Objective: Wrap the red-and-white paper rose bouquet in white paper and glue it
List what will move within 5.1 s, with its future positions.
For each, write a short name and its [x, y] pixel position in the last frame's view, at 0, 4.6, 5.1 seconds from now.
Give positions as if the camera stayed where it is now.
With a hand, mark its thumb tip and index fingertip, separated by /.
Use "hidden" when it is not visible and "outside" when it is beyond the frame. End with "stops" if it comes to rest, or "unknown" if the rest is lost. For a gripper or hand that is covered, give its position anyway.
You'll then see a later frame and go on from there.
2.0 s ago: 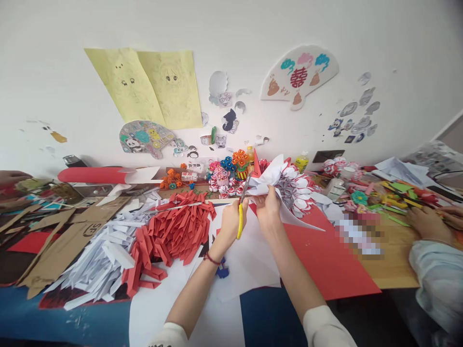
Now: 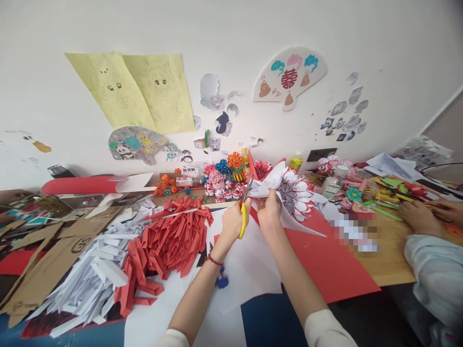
red-and-white paper rose bouquet with white wrapping: [287, 192] hidden [259, 186]
yellow-handled scissors: [245, 205] [215, 219] [215, 219]

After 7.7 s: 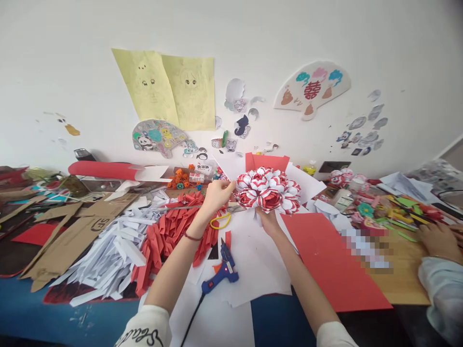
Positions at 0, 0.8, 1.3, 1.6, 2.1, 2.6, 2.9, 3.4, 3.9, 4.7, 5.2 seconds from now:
red-and-white paper rose bouquet with white wrapping: [266, 191] [273, 186] [265, 189] [264, 187] [272, 181] [270, 186] [267, 200] [273, 216] [279, 227] [278, 228] [267, 223]
left hand: [235, 181]/[235, 194] [244, 187]/[242, 200] [240, 214]/[241, 209] [255, 204]/[252, 198] [260, 201]/[256, 194] [261, 211]/[259, 206] [261, 221]/[256, 218] [263, 236]/[263, 233] [260, 254]/[263, 245] [219, 273]/[217, 258] [216, 273]/[218, 259]
right hand: [255, 205]/[252, 200] [260, 199]/[255, 200] [255, 203]/[251, 203] [249, 203]/[247, 197] [258, 211]/[255, 193] [265, 213]/[258, 211] [264, 224]/[257, 220] [267, 235]/[263, 233] [269, 244]/[264, 241] [271, 253]/[271, 251] [264, 260]/[265, 252]

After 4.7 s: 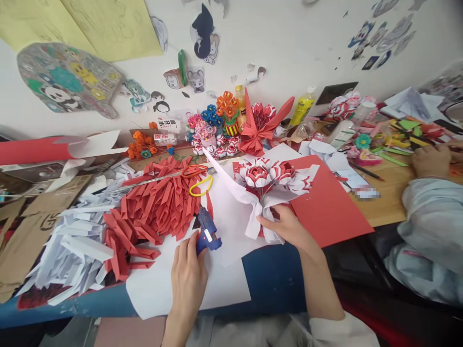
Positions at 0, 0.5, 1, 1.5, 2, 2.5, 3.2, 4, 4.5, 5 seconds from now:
red-and-white paper rose bouquet with white wrapping: [265, 187] [251, 183] [251, 184] [258, 185] [266, 186] [273, 188] [266, 196] [266, 196] [275, 191] [275, 193]
blue hot glue gun: [207, 232] [204, 235] [210, 238] [213, 241] [215, 247] [214, 249] [205, 263] [184, 264] [220, 276] [231, 267]
small red paper strip: [210, 204] [210, 204] [210, 204] [210, 204] [210, 204] [210, 204] [212, 223] [208, 212] [213, 210] [213, 210]
left hand: [202, 247]/[198, 232] [197, 250]/[198, 234] [198, 253]/[200, 235] [204, 257]/[204, 239] [206, 263]/[206, 245] [204, 265]/[204, 249] [193, 279]/[190, 263] [177, 285]/[177, 265] [204, 302]/[207, 273] unknown
right hand: [258, 216]/[258, 212] [251, 224]/[252, 214] [251, 221]/[252, 212] [261, 217]/[263, 203] [269, 223]/[274, 206] [279, 226]/[286, 214] [208, 222]/[211, 226] [217, 225]/[216, 215] [268, 222]/[271, 221] [265, 218]/[268, 219]

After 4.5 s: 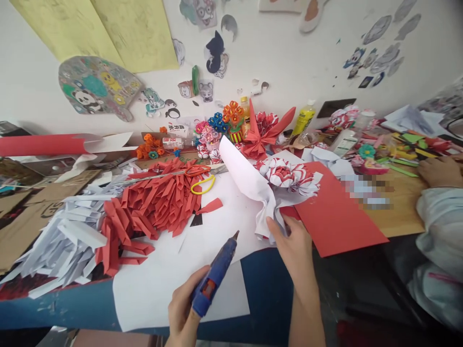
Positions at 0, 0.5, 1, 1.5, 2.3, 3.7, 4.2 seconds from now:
red-and-white paper rose bouquet with white wrapping: [276, 185] [277, 188] [269, 191] [264, 189] [263, 189] [268, 190] [269, 190]
blue hot glue gun: [216, 274] [228, 266] [240, 258] [244, 257] [244, 255] [200, 228] [207, 228]
right hand: [269, 218]/[273, 219] [266, 215]/[269, 218] [263, 221]/[265, 222] [262, 223]/[265, 215] [261, 224]/[264, 214] [262, 228]/[268, 217] [262, 227]/[269, 214]

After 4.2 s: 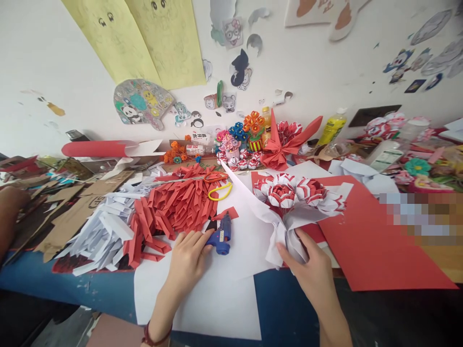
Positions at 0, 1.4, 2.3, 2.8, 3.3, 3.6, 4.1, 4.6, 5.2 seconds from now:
red-and-white paper rose bouquet with white wrapping: [289, 202] [288, 203] [288, 203] [286, 202] [286, 203] [285, 199] [291, 183] [306, 94] [317, 72]
left hand: [209, 243]/[214, 232] [262, 256]/[268, 245] [277, 232]/[283, 231] [281, 232]/[283, 232] [278, 229]/[277, 230] [277, 226]/[273, 227] [273, 210]/[276, 211] [273, 142]/[276, 146] [283, 111]/[287, 113]
right hand: [280, 243]/[288, 229] [279, 241]/[285, 229] [281, 240]/[281, 227] [280, 241]/[279, 225] [289, 230]/[282, 223] [283, 228]/[277, 222] [280, 214]/[277, 207] [281, 141]/[285, 129] [289, 108]/[299, 89]

